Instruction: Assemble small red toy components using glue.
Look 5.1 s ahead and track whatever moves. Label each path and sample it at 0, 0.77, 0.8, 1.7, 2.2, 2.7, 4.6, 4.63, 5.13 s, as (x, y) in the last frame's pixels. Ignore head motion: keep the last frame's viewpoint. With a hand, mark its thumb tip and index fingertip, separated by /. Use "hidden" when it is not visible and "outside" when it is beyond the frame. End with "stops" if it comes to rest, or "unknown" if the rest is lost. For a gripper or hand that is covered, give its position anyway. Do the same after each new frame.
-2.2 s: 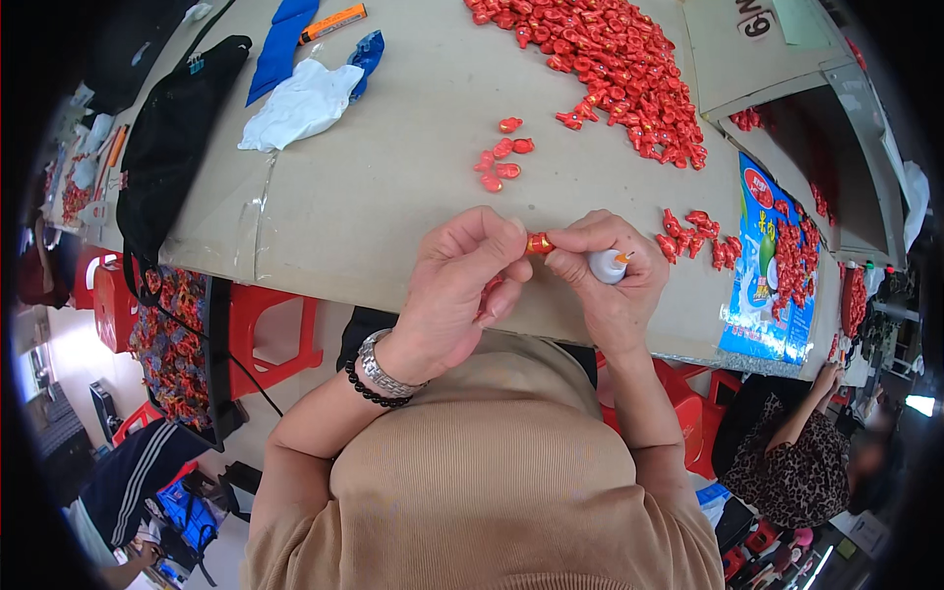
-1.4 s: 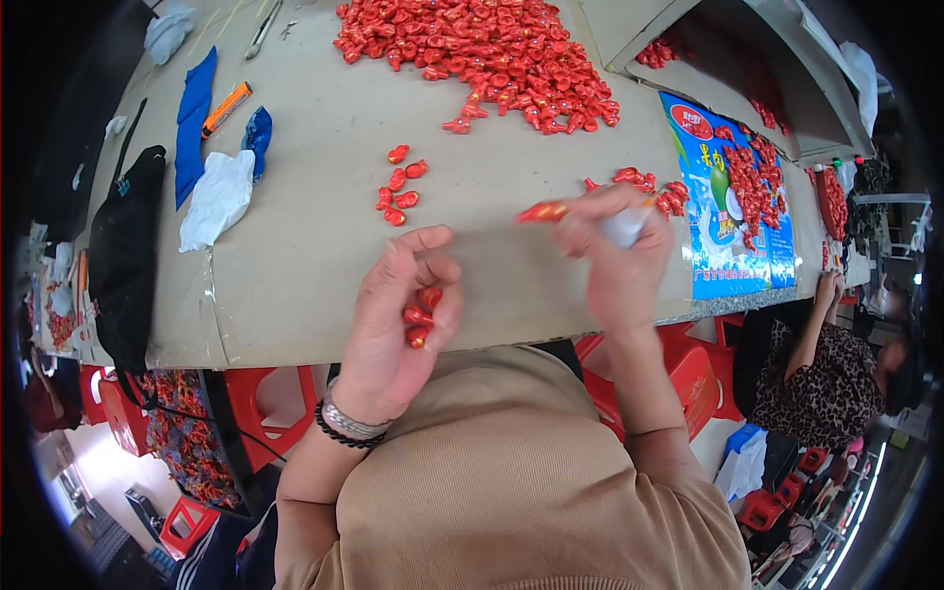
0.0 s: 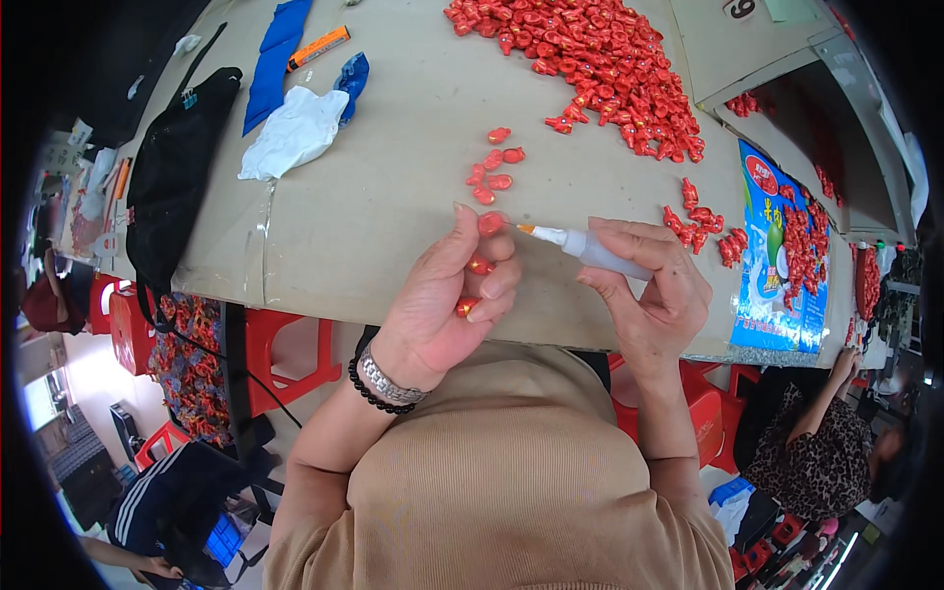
left hand: (455, 202)/(493, 233) (459, 204)/(501, 244) (459, 203)/(503, 245) (466, 210)/(504, 232) (474, 214)/(500, 216) (480, 225)/(496, 217) stops

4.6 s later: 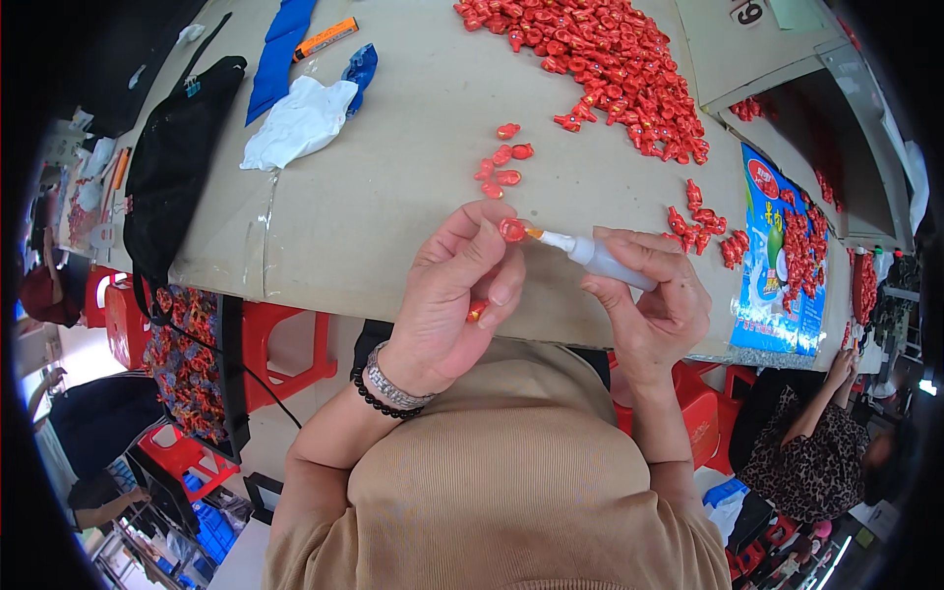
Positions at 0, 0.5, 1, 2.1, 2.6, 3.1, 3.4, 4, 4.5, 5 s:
white glue bottle with orange tip: (603, 260) (611, 257) (608, 258) hidden hidden (624, 237) (616, 200) (593, 185) (618, 231) (623, 234)
small red toy piece: (512, 229) (513, 230) (511, 229) (497, 219) (497, 218) (475, 212) (423, 189) (447, 200) (532, 238) (544, 246)
small red toy piece: (507, 177) (507, 177) (507, 177) (507, 177) (507, 177) (507, 177) (507, 177) (541, 189) (581, 230) (566, 244)
small red toy piece: (476, 310) (477, 309) (474, 310) (470, 305) (470, 305) (454, 299) (414, 283) (433, 294) (489, 311) hidden
left hand: (490, 218)/(513, 218) (491, 219)/(512, 216) (491, 217)/(511, 216) (482, 225)/(490, 198) (476, 219)/(491, 200) (463, 217)/(471, 197) (403, 190)/(423, 175) (412, 193)/(449, 192) (513, 232)/(530, 228) (536, 243)/(542, 239)

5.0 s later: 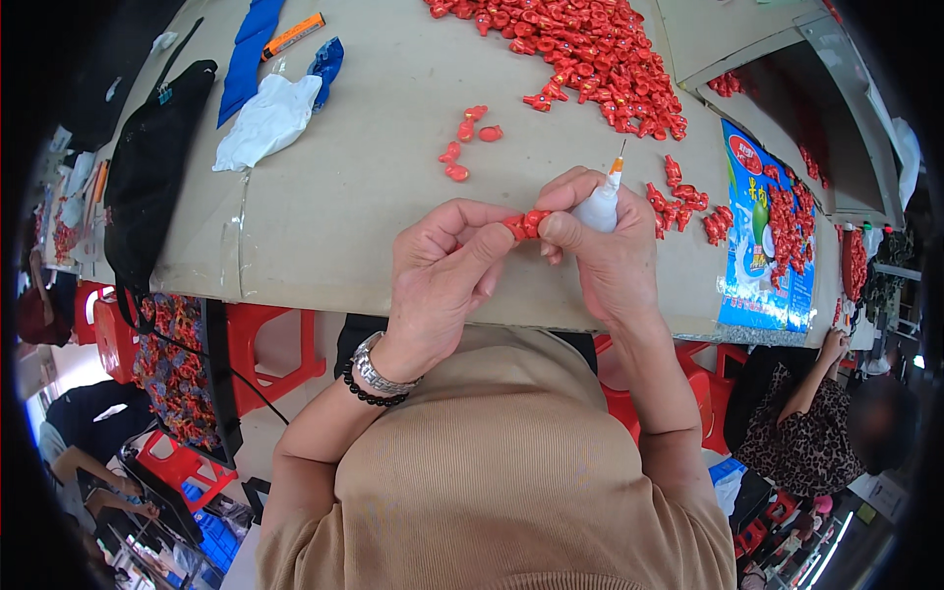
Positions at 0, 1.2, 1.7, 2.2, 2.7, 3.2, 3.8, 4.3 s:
white glue bottle with orange tip: (597, 211) (614, 235) (617, 235) (624, 235) (623, 237) stops
small red toy piece: (516, 227) (547, 239) (557, 235) (560, 241) (558, 241) stops
small red toy piece: (535, 223) (554, 239) (560, 239) (570, 242) (573, 238) (568, 241) stops
left hand: (507, 224)/(513, 221) (532, 247)/(528, 247) (543, 243)/(529, 248) (543, 251)/(527, 255) (542, 251)/(531, 254) (543, 251)/(525, 257) stops
right hand: (542, 219)/(544, 203) (560, 241)/(582, 229) (562, 238)/(584, 230) (565, 236)/(591, 229) (565, 237)/(593, 237) (559, 236)/(589, 237) stops

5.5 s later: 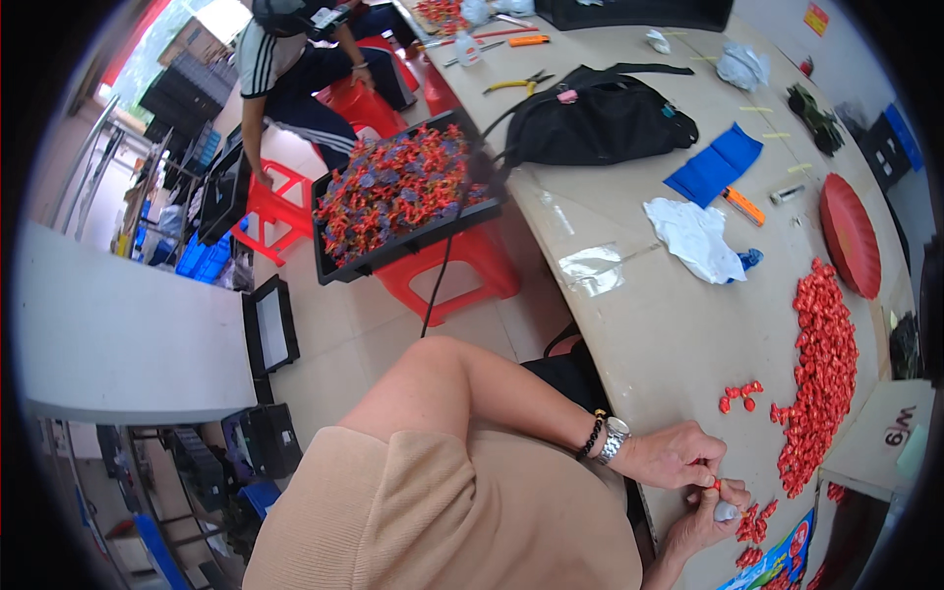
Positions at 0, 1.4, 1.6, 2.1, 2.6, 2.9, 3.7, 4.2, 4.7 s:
white glue bottle with orange tip: (726, 512) (708, 513) (709, 515) (737, 545) (744, 546) (738, 516) (727, 506) stops
small red toy piece: (714, 481) (699, 479) (697, 480) (735, 504) (730, 510) hidden hidden hidden hidden
small red toy piece: (717, 487) (698, 482) (700, 485) (736, 514) (729, 519) hidden hidden hidden hidden
small red toy piece: hidden hidden hidden (685, 464) (676, 464) (673, 460) (667, 455) stops
left hand: (708, 480)/(700, 470) (696, 477)/(695, 474) (692, 479)/(692, 476) (727, 450)/(733, 447) (720, 450)/(725, 455) (725, 439)/(737, 442) (715, 421)/(710, 440) stops
right hand: (708, 481)/(717, 494) (693, 483)/(705, 483) (695, 485)/(707, 485) (735, 518)/(739, 522) (737, 521)/(751, 522) (723, 508)/(757, 494) (713, 507)/(735, 510) (712, 500)/(732, 503) (707, 506)/(731, 512)

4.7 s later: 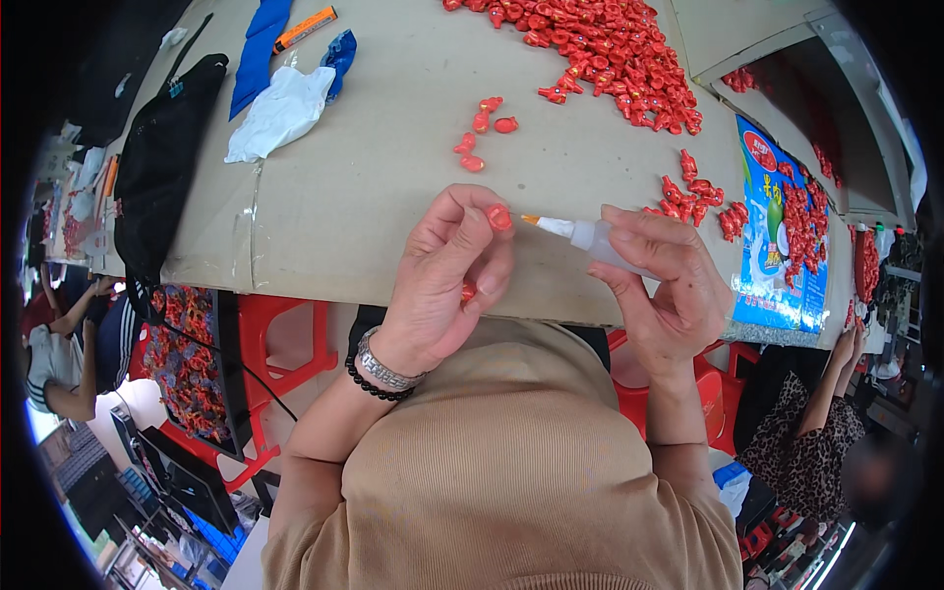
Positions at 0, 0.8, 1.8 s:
left hand: (473, 201)/(495, 214) (481, 215)/(483, 198) (477, 211)/(484, 195)

